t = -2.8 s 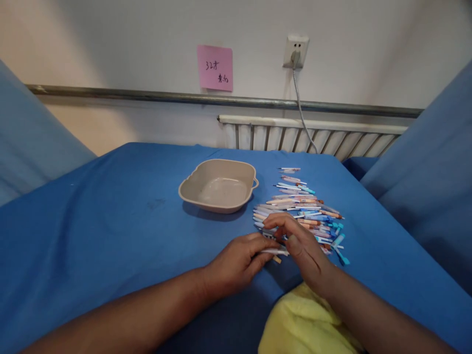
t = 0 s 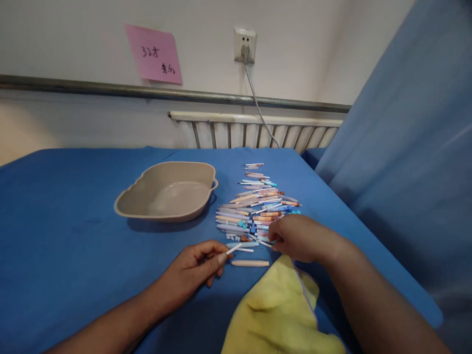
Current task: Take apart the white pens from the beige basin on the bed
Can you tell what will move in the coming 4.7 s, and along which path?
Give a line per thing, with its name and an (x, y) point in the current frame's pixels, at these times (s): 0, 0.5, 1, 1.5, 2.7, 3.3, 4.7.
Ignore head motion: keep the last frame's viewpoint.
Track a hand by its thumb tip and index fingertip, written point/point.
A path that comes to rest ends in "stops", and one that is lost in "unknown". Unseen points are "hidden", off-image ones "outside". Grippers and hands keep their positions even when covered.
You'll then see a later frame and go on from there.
white pen body with refill: (227, 253) (226, 251) (223, 249) (222, 247) (217, 259) (216, 260) (213, 262)
light blue pen barrel with teal end: hidden hidden (256, 229) (243, 236) (236, 248) (236, 251) (232, 251)
left hand: (230, 256)/(231, 262) (228, 254)/(229, 260) (226, 252)/(226, 259) (223, 251)/(225, 256) (224, 264)/(230, 246) (225, 265)/(229, 248) (223, 266)/(227, 257)
right hand: (279, 245)/(275, 245) (272, 244)/(269, 237) (261, 235)/(258, 231) (248, 242)/(245, 239) (243, 250)/(237, 252) (239, 255)/(232, 255) (227, 261)/(227, 259)

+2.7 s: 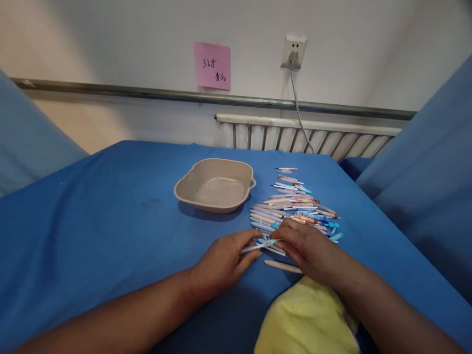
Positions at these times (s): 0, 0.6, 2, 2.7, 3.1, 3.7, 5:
white pen body with refill: (253, 248) (253, 248) (252, 249) (251, 249) (252, 244) (251, 238) (250, 244)
light blue pen barrel with teal end: (272, 242) (272, 244) (269, 244) (270, 243) (272, 238) (279, 229) (272, 238)
left hand: (260, 253)/(265, 239) (260, 255)/(265, 241) (260, 256)/(263, 248) (258, 255)/(261, 245) (258, 250)/(260, 245) (257, 242)/(259, 244) (260, 248)/(262, 246)
right hand: (279, 245)/(272, 246) (275, 249)/(268, 247) (264, 251)/(264, 250) (268, 249)/(264, 249) (270, 244)/(267, 245) (276, 233)/(274, 234) (270, 242)/(269, 244)

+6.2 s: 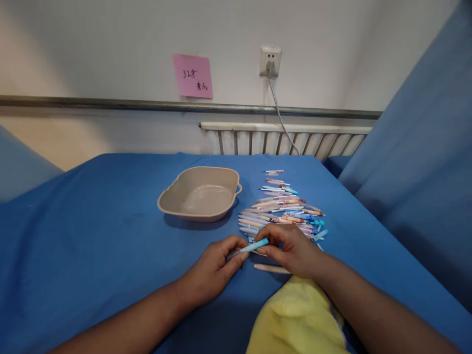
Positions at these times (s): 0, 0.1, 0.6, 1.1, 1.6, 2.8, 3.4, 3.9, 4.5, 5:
white pen body with refill: (240, 253) (240, 253) (240, 246) (233, 234) (232, 235) (242, 256) (235, 248) (236, 250) (237, 244) (238, 242)
light blue pen barrel with teal end: (256, 245) (257, 245) (255, 240) (241, 224) (240, 225) (257, 252) (257, 246) (261, 247) (260, 244) (259, 243)
left hand: (250, 254)/(250, 257) (250, 256)/(251, 255) (248, 248)/(247, 256) (237, 231)/(236, 242) (236, 231)/(237, 241) (247, 252)/(251, 248) (245, 252)/(242, 239) (247, 253)/(241, 235) (242, 241)/(245, 236) (241, 238)/(244, 242)
right hand: (260, 251)/(257, 249) (260, 250)/(258, 250) (261, 244)/(258, 238) (279, 219)/(278, 222) (280, 219)/(279, 220) (256, 259)/(249, 259) (255, 251)/(253, 251) (256, 252)/(256, 255) (259, 250)/(255, 251) (259, 249)/(256, 248)

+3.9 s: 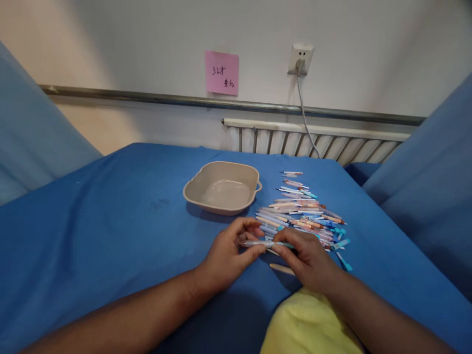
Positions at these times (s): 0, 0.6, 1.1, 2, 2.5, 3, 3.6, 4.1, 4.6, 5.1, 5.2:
left hand: (266, 247)/(260, 229) (263, 235)/(264, 231) (262, 232)/(262, 237) (268, 246)/(261, 236) (266, 244)/(261, 236) (266, 246)/(258, 243) (268, 245)/(259, 246) (268, 247)/(260, 246) (265, 243)/(259, 239) (268, 249)/(265, 244) (270, 252)/(269, 249)

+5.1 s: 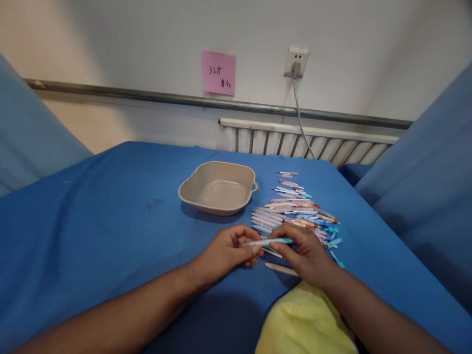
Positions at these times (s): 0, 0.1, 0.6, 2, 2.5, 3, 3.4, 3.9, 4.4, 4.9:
white pen body with refill: (254, 243) (254, 247) (263, 238) (254, 222) (253, 221) (253, 222) (254, 222) (255, 227) (260, 235) (258, 246)
light blue pen barrel with teal end: (280, 241) (280, 243) (297, 229) hidden hidden hidden hidden hidden hidden hidden
periwinkle blue pen barrel: hidden hidden hidden hidden hidden hidden (296, 233) (291, 220) (290, 222) (277, 238)
left hand: (264, 249)/(261, 244) (266, 252)/(265, 248) (259, 240)/(263, 240) (254, 229)/(254, 225) (251, 229)/(251, 224) (251, 228)/(251, 223) (253, 230)/(253, 225) (254, 233)/(255, 230) (258, 236)/(259, 238) (267, 252)/(263, 244)
right hand: (273, 245)/(270, 244) (272, 246)/(270, 247) (287, 229)/(289, 232) (310, 243)/(310, 244) (312, 241)/(309, 240) (307, 250)/(306, 246) (301, 241)/(303, 241) (295, 219)/(291, 223) (292, 216)/(289, 222) (279, 239)/(277, 240)

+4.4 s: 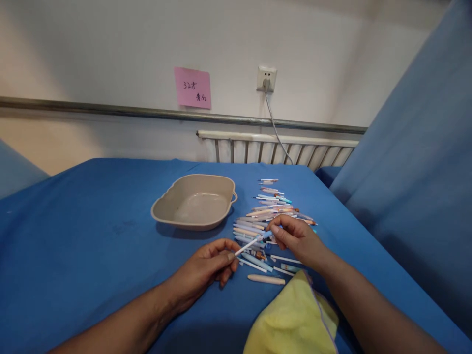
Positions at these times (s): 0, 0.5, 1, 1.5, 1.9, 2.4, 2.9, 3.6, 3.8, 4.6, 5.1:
white pen body with refill: (240, 251) (238, 263) (238, 265) (240, 260) (238, 257) (242, 251) (243, 251) (237, 265) (237, 266) (235, 270) (236, 272)
periwinkle blue pen barrel: (269, 233) (258, 251) (256, 254) (254, 250) (252, 250) (268, 231) (269, 232) (259, 249) (258, 250) (252, 261) (252, 263)
left hand: (238, 252)/(240, 254) (247, 268)/(245, 259) (248, 269)/(249, 261) (251, 261)/(249, 264) (246, 261)/(248, 261) (244, 257)/(246, 257) (244, 257)/(245, 258) (243, 267)/(244, 258) (243, 269)/(246, 265) (247, 273)/(248, 282) (250, 276)/(247, 278)
right hand: (270, 227)/(269, 233) (259, 252)/(257, 253) (256, 253)/(257, 259) (254, 257)/(252, 249) (255, 255)/(253, 249) (272, 228)/(273, 227) (272, 226)/(274, 228) (260, 250)/(261, 247) (258, 252)/(258, 250) (257, 266)/(250, 264) (250, 277)/(245, 264)

